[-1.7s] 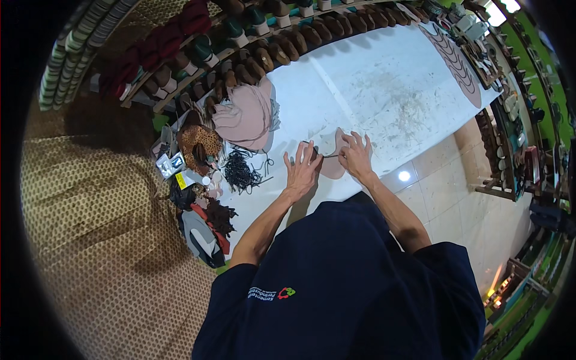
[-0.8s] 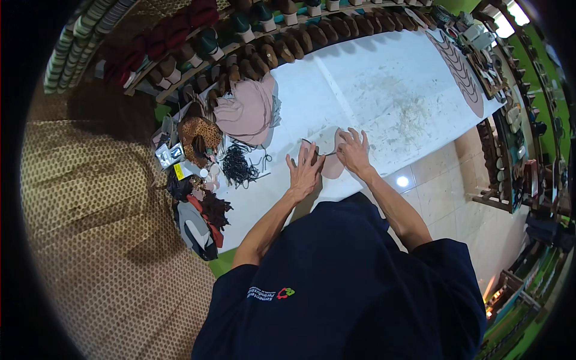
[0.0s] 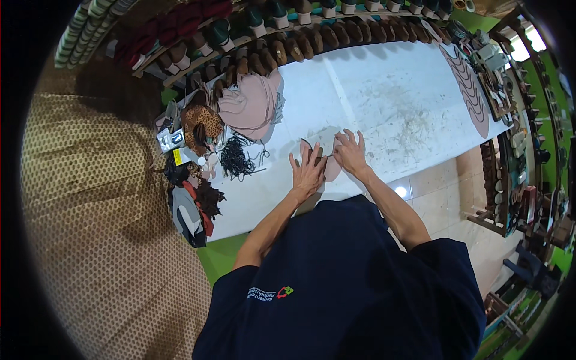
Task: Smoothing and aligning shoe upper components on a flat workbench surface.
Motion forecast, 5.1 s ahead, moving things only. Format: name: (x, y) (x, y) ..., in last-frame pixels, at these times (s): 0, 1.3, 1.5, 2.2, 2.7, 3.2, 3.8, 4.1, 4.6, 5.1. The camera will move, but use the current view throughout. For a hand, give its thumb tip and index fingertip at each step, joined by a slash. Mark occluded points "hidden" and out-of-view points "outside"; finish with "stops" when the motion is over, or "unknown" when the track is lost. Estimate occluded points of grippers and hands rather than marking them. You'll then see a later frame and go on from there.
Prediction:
left hand: (321, 171)/(327, 156) (329, 171)/(328, 155) (327, 171)/(327, 157) (326, 173)/(327, 158) (327, 174)/(328, 158) (329, 173)/(329, 156) (331, 173)/(330, 158) (331, 167)/(330, 154) (336, 167)/(332, 155) (338, 165)/(333, 152)
right hand: (336, 155)/(336, 153) (346, 146)/(349, 142) (346, 147)/(349, 144) (348, 148)/(351, 145) (347, 143)/(347, 140) (344, 141)/(344, 137) (339, 138)/(339, 135) stops

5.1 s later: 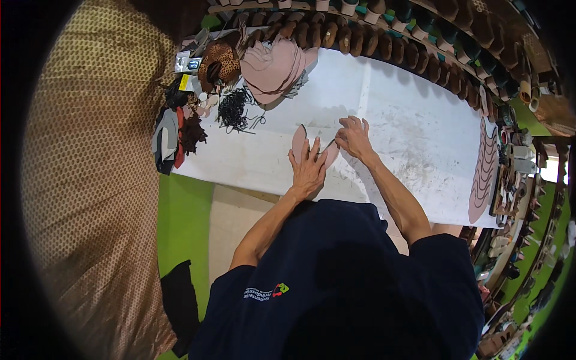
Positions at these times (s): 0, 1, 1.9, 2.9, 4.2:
left hand: (323, 166)/(326, 152) (324, 164)/(328, 149) (327, 161)/(329, 146) (327, 158)/(331, 143) (326, 159)/(334, 140)

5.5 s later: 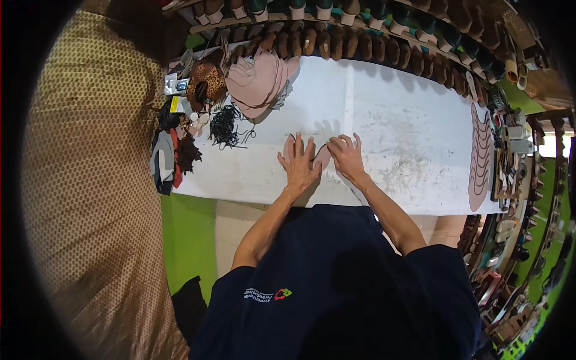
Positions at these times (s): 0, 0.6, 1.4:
thin black trim strip: (318, 154) (307, 159) (303, 154)
pink curved shoe upper piece: (319, 164) (307, 170) (301, 168)
left hand: (318, 163)/(313, 139) (297, 169)/(297, 152) (292, 158)/(296, 138)
right hand: (333, 152)/(329, 144) (328, 158)/(324, 148) (306, 169)/(304, 158)

